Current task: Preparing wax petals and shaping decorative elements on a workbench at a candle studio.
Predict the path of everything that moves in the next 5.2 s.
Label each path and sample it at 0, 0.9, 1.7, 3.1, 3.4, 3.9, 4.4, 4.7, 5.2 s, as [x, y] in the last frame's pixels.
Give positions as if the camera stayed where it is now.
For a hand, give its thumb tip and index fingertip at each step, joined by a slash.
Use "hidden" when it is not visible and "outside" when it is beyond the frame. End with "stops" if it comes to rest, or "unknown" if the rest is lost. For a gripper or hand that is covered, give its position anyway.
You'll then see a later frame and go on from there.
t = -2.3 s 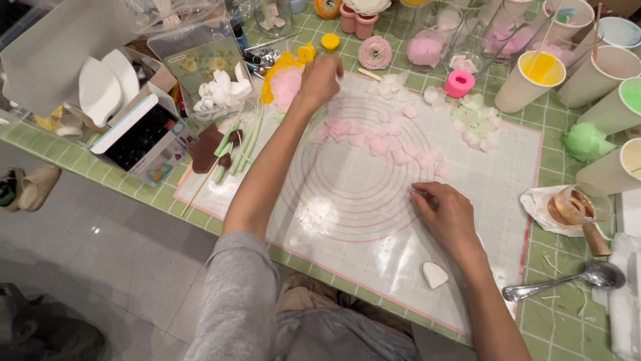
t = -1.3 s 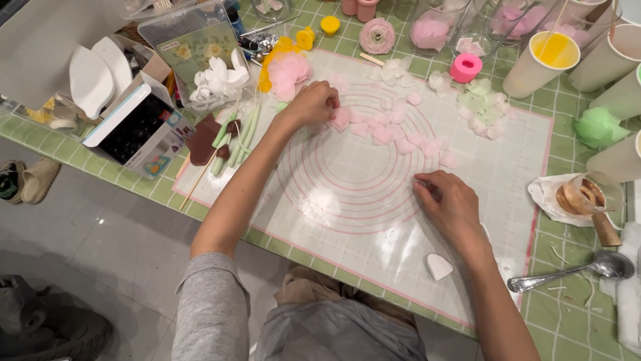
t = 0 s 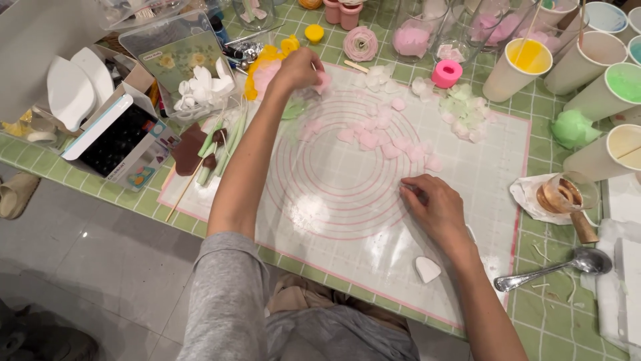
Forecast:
bunch of pink wax petals: [347, 134] [347, 134] [349, 132] [357, 131] [354, 129] [365, 125] [364, 125] [355, 118] [365, 125]
left hand: [319, 82]/[319, 71] [314, 121]/[314, 110] [343, 141]/[345, 128] [354, 140]/[350, 130] [350, 133]/[345, 125] [363, 130]/[358, 120] [365, 134]/[362, 118] [361, 119]/[353, 114] [365, 133]/[366, 112]

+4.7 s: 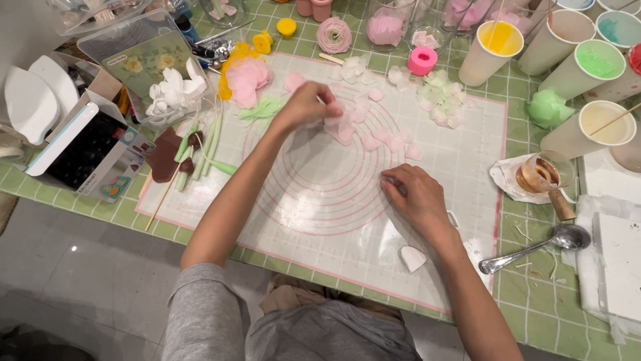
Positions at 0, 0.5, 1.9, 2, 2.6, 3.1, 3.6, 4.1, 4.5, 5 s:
bunch of pink wax petals: [334, 113] [343, 120] [362, 134] [361, 133] [334, 114] [336, 120] [340, 128] [364, 134] [380, 123] [399, 136]
left hand: [339, 114]/[331, 109] [345, 128]/[344, 106] [358, 143]/[366, 135] [356, 139]/[364, 132] [338, 128]/[348, 108] [339, 132]/[347, 115] [341, 139]/[352, 113] [362, 144]/[365, 131] [378, 131]/[382, 118] [395, 141]/[397, 133]

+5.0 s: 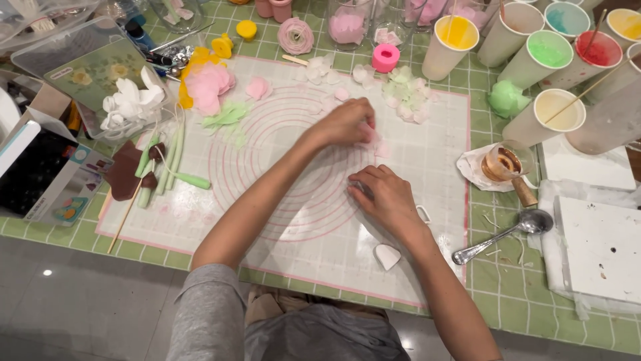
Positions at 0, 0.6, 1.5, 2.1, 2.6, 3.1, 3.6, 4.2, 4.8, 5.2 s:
white petal-shaped outline cutter: [422, 215] [422, 215] [422, 215] [422, 215] [422, 215] [422, 218] [422, 222] [415, 196] [428, 209] [453, 224]
solid white petal-shaped press: [387, 256] [387, 256] [387, 256] [387, 256] [387, 256] [387, 256] [386, 258] [378, 214] [375, 217] [373, 219]
bunch of pink wax petals: [369, 135] [387, 151] [261, 72] [252, 73] stops
single small pink wax petal: [340, 94] [340, 94] [340, 94] [340, 94] [337, 88] [317, 84] hidden hidden hidden hidden
left hand: [365, 140]/[367, 132] [381, 151]/[382, 147] [272, 71]/[264, 55] [314, 89]/[315, 83] [333, 85]/[328, 81] [316, 86]/[318, 80] [387, 279]/[399, 249] [376, 233]/[390, 197] [405, 212]/[422, 200] [433, 221]/[446, 220]
right hand: [351, 191]/[352, 183] [349, 195]/[350, 185] [347, 193]/[348, 184] [347, 192]/[348, 185] [348, 190]/[348, 185] [350, 188]/[348, 179] [417, 240]/[415, 210] [406, 213]/[417, 181] [415, 223]/[436, 201] [437, 238]/[468, 223]

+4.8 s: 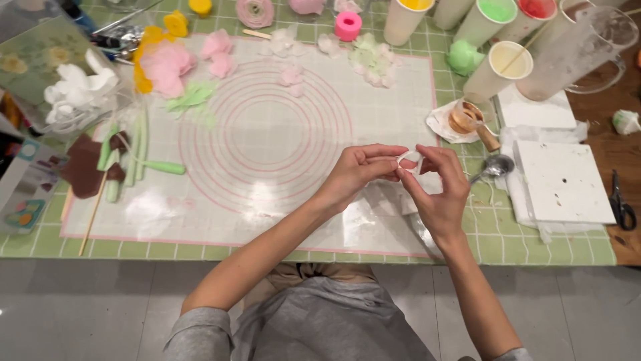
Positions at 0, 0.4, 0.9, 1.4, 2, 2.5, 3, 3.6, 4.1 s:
white petal-shaped outline cutter: [409, 160] [434, 170] [442, 175] [446, 179] [448, 184] [455, 179] [469, 171] [455, 150] [459, 154]
left hand: [391, 161]/[404, 149] [417, 166]/[428, 165] [429, 173]/[438, 174] [435, 176]/[440, 178] [440, 177]/[441, 177] [449, 174]/[447, 175] [467, 170]/[461, 171] [437, 137]/[452, 142] [454, 145]/[460, 146]
right hand: [401, 171]/[419, 146] [422, 182]/[448, 162] [430, 188]/[456, 170] [432, 190]/[456, 172] [433, 191]/[485, 164] [437, 189]/[496, 153] [471, 179]/[475, 168] [520, 182]/[534, 168] [471, 175]/[468, 159]

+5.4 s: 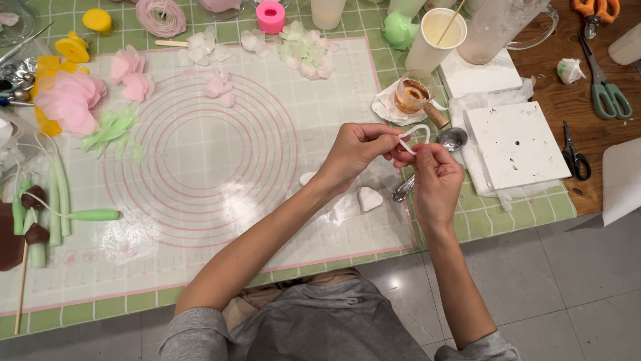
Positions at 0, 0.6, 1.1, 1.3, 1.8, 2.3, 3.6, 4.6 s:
white petal-shaped outline cutter: [415, 138] [406, 140] [403, 143] [401, 146] [409, 150] [474, 146] [444, 145] [483, 141]
left hand: [393, 139]/[405, 137] [389, 138]/[397, 143] [393, 137]/[394, 147] [395, 138]/[395, 149] [396, 134]/[392, 141] [444, 142]/[449, 145] [424, 137]/[434, 141] [431, 140]/[438, 145]
right hand: [426, 147]/[413, 146] [411, 148]/[403, 146] [407, 153]/[400, 148] [402, 156]/[398, 151] [417, 157]/[409, 158] [473, 157]/[461, 151] [433, 157]/[430, 149] [486, 155]/[473, 150]

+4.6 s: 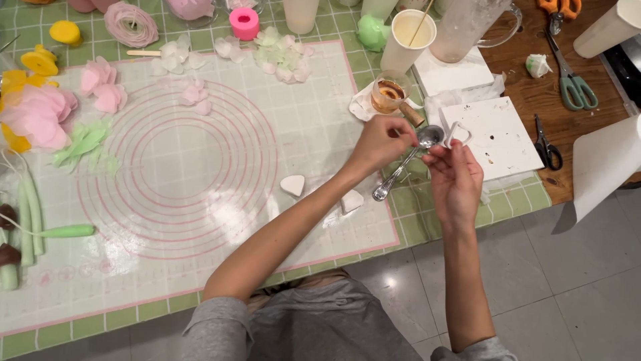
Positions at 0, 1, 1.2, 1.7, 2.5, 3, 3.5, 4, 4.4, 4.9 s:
white petal-shaped outline cutter: [457, 134] [450, 142] [448, 142] [448, 140] [457, 156] [458, 154] [458, 154] [457, 153] [459, 154] [450, 154]
left hand: [408, 137]/[414, 141] [439, 154]/[454, 130] [438, 154]/[446, 143] [440, 148]/[443, 149] [409, 131]/[417, 134] [439, 163]/[452, 154] [441, 166]/[452, 161] [442, 163]/[451, 160] [442, 165]/[449, 161] [434, 163]/[441, 161]
right hand: [460, 148]/[448, 144] [445, 149]/[437, 147] [441, 149]/[429, 139] [444, 148]/[430, 154] [457, 148]/[444, 144] [457, 146]/[447, 142] [441, 150]/[434, 151] [447, 145]/[432, 146] [450, 147]/[444, 145] [453, 150]/[445, 141]

